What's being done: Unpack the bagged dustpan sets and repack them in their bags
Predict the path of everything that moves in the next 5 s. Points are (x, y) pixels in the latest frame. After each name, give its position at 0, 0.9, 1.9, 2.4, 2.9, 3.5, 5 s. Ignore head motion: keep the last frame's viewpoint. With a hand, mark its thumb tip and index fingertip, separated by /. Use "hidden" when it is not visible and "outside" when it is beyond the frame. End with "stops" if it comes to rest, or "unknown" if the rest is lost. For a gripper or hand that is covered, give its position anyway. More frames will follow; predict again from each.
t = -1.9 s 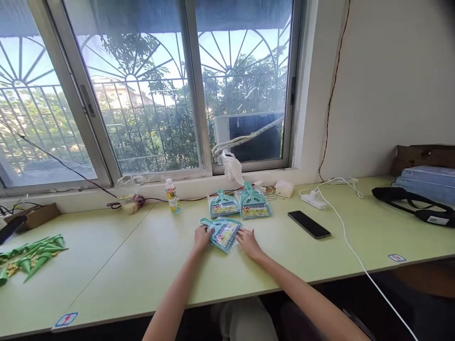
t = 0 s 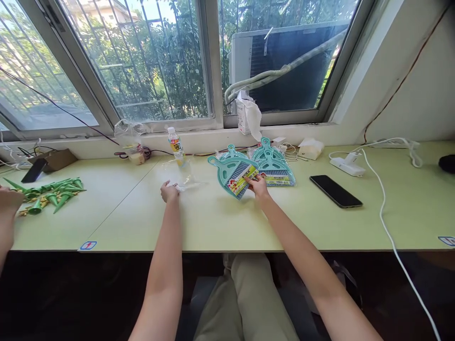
teal plastic dustpan: (234, 173) (201, 171) (229, 178) (211, 190) (211, 203) (213, 203) (242, 214)
small teal hand brush: (232, 171) (204, 172) (232, 180) (247, 185) (251, 204) (250, 206) (242, 212)
yellow printed label card: (242, 179) (241, 195) (240, 192) (240, 192) (240, 192) (240, 192) hidden
right hand: (243, 176)/(248, 175) (240, 184)/(242, 171) (229, 179)/(232, 178) (246, 173)/(249, 176) (248, 187)/(254, 189) (247, 194)/(252, 193) (231, 201)/(237, 200)

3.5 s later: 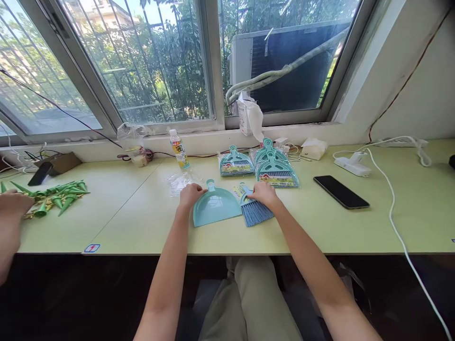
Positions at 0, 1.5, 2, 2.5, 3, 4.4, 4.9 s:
teal plastic dustpan: (215, 205) (245, 216) (245, 216) (236, 204) (222, 189) (210, 180) (213, 181)
small teal hand brush: (253, 207) (245, 214) (245, 215) (236, 202) (221, 187) (211, 180) (214, 181)
yellow printed label card: (240, 192) hidden hidden hidden hidden (252, 210) (252, 210)
left hand: (207, 190)/(203, 195) (222, 196)/(230, 192) (224, 198)/(232, 197) (223, 182)/(226, 183) (212, 181)/(213, 183) (210, 182)/(201, 177) (212, 184)/(204, 179)
right hand: (250, 195)/(255, 194) (234, 202)/(239, 202) (235, 204)/(240, 203) (233, 192)/(239, 193) (247, 184)/(243, 180) (244, 213)/(234, 199) (248, 212)/(238, 202)

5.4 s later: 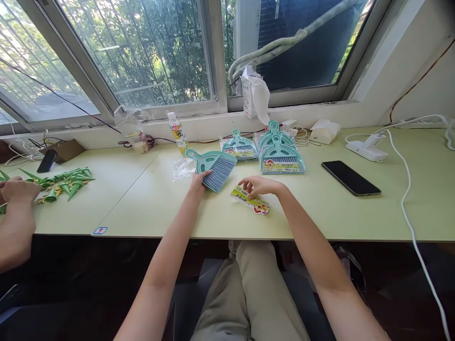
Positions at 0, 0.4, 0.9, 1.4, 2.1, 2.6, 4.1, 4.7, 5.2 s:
teal plastic dustpan: (214, 169) (219, 166) (225, 167) (225, 166) (225, 164) (226, 166) (238, 161) (232, 165) (231, 165)
small teal hand brush: (215, 169) (218, 166) (222, 165) (223, 164) (223, 163) (224, 164) (235, 159) (230, 164) (228, 163)
yellow printed label card: (251, 200) (234, 173) (232, 173) (235, 171) (232, 169) (233, 168) (244, 163) (240, 167) (237, 167)
clear plastic bag: (184, 169) (184, 169) (184, 169) (184, 169) (184, 169) (184, 169) (208, 157) stops
left hand: (213, 171)/(205, 165) (218, 170)/(209, 160) (226, 174)/(219, 165) (227, 177)/(217, 162) (223, 174)/(214, 160) (209, 162)/(206, 158) (208, 166)/(211, 162) (204, 167)/(207, 161) (210, 166)/(207, 159)
right hand: (248, 201)/(238, 187) (235, 172)/(238, 172) (233, 172)/(240, 178) (235, 169)/(240, 176) (234, 172)/(236, 168) (235, 173)/(237, 167) (243, 169)/(247, 164) (241, 171)/(243, 165) (238, 171)/(240, 165)

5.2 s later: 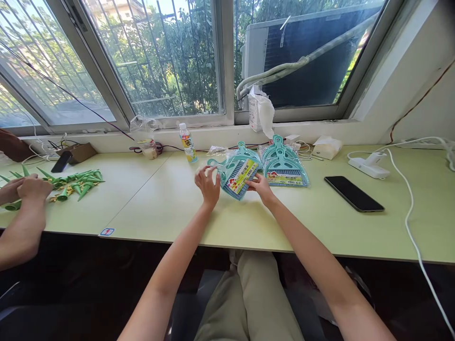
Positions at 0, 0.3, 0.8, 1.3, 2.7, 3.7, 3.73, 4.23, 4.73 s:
teal plastic dustpan: (237, 174) (238, 169) (239, 167) (238, 170) (235, 177) (229, 181) (229, 181) (230, 179) (237, 170)
small teal hand brush: (235, 172) (236, 167) (237, 165) (236, 168) (232, 176) (226, 180) (226, 180) (227, 178) (234, 167)
clear plastic bag: (219, 166) (221, 159) (223, 159) (222, 161) (225, 173) (218, 183) (218, 183) (220, 179) (230, 168)
left hand: (217, 174)/(214, 168) (214, 170)/(216, 169) (235, 184)/(246, 186) (217, 171)/(198, 166) (233, 187)/(238, 181) (233, 188)/(236, 174) (233, 188)/(236, 174) (240, 191)/(246, 183) (223, 171)/(228, 170)
right hand: (244, 181)/(246, 175) (246, 178)/(248, 173) (247, 176)/(250, 172) (243, 179)/(247, 174) (240, 184)/(244, 178) (237, 188)/(239, 180) (237, 188)/(239, 180) (239, 185)/(241, 178) (244, 179)/(247, 173)

